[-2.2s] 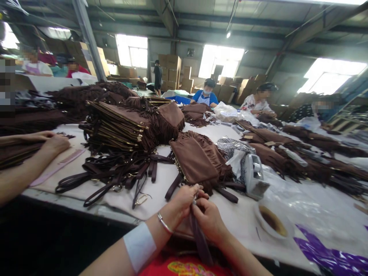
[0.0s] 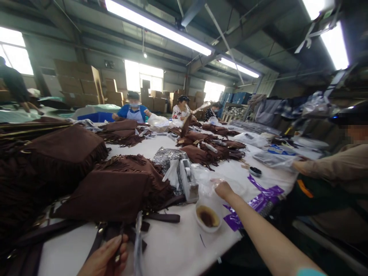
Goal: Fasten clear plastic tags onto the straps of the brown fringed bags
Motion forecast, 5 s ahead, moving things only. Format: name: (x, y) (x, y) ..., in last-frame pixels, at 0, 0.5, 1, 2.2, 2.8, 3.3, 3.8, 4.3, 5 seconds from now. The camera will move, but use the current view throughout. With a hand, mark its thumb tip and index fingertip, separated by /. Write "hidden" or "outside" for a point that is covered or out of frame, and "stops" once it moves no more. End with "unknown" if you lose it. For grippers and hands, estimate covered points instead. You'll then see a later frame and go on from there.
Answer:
brown fringed bag: (112, 195) (110, 196) (108, 196) (99, 210) (101, 208) (103, 207) (97, 209) (95, 212) (99, 211)
small clear plastic sleeve: hidden (214, 183) (223, 190) (125, 247) (128, 259) (130, 259) (125, 252) (125, 253) outside
right hand: (214, 184)/(212, 183) (207, 174)/(208, 171) (227, 186)/(226, 194) (127, 236)/(132, 240) (128, 242)/(134, 243) (129, 244)/(139, 246) (126, 266)/(136, 268) (124, 266)/(132, 268) (114, 255)/(120, 266)

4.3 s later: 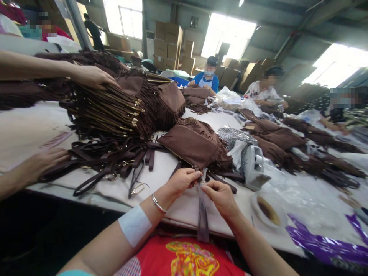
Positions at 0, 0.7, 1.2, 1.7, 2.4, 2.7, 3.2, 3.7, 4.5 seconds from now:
small clear plastic sleeve: (203, 180) (196, 191) (191, 188) (188, 180) (189, 174) (187, 173) hidden hidden hidden
left hand: (203, 173)/(199, 180) (196, 173)/(193, 179) (192, 179)/(190, 184) (189, 171)/(188, 178) (189, 177)/(192, 178) (188, 177)/(188, 174) (188, 172)/(189, 176) (191, 172)/(189, 178) (193, 172)/(191, 176)
right hand: (202, 187)/(204, 191) (195, 177)/(195, 185) (195, 174)/(195, 185) (191, 181)/(190, 187) (192, 174)/(189, 175) (193, 172)/(193, 175) (193, 171)/(189, 170) (192, 173)/(193, 174) (195, 172)/(193, 173)

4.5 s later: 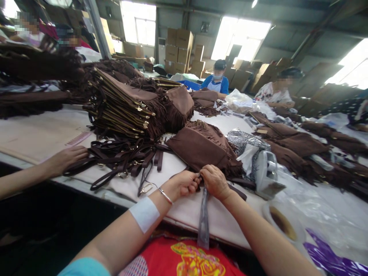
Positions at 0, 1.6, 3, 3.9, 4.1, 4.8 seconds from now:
left hand: (201, 175)/(199, 179) (199, 175)/(198, 183) (195, 181)/(197, 185) (199, 179)/(198, 185) (198, 179)/(197, 184) (197, 184)/(199, 193)
right hand: (203, 175)/(200, 176) (283, 177)/(284, 180) (195, 175)/(202, 183) (201, 182)/(198, 184) (201, 180)/(199, 184) (198, 182)/(197, 185)

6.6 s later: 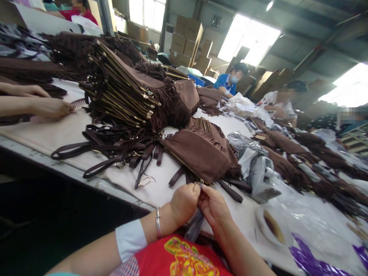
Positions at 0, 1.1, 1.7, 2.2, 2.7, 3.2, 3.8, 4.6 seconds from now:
small clear plastic sleeve: (200, 186) (199, 198) (199, 199) (199, 199) (199, 199) (199, 200) stops
left hand: (196, 193)/(199, 194) (200, 186)/(200, 190) (197, 183)/(198, 186) (199, 183)/(200, 189) (198, 182)/(200, 188) (198, 183)/(199, 188) (196, 184)/(198, 189) (197, 187)/(198, 192)

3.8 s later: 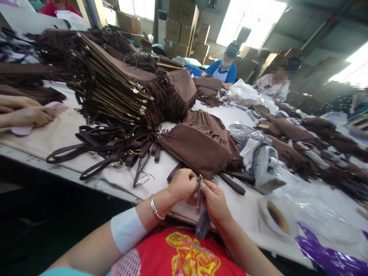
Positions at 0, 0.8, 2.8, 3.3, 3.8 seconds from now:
brown fringed bag: (197, 150) (197, 150) (225, 151) (209, 80) (209, 80)
left hand: (195, 179)/(197, 183) (196, 183)/(197, 187) (289, 115)/(272, 111) (254, 121)/(249, 123) (201, 171)/(200, 173)

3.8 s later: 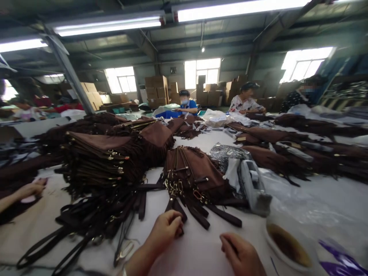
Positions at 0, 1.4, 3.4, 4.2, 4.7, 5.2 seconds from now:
brown fringed bag: (201, 170) (207, 177) (179, 183) stops
left hand: (182, 217)/(184, 220) (210, 196)/(202, 201) (193, 198)/(197, 203) (204, 212)/(203, 217) (208, 217)/(207, 216) (210, 216)/(208, 217)

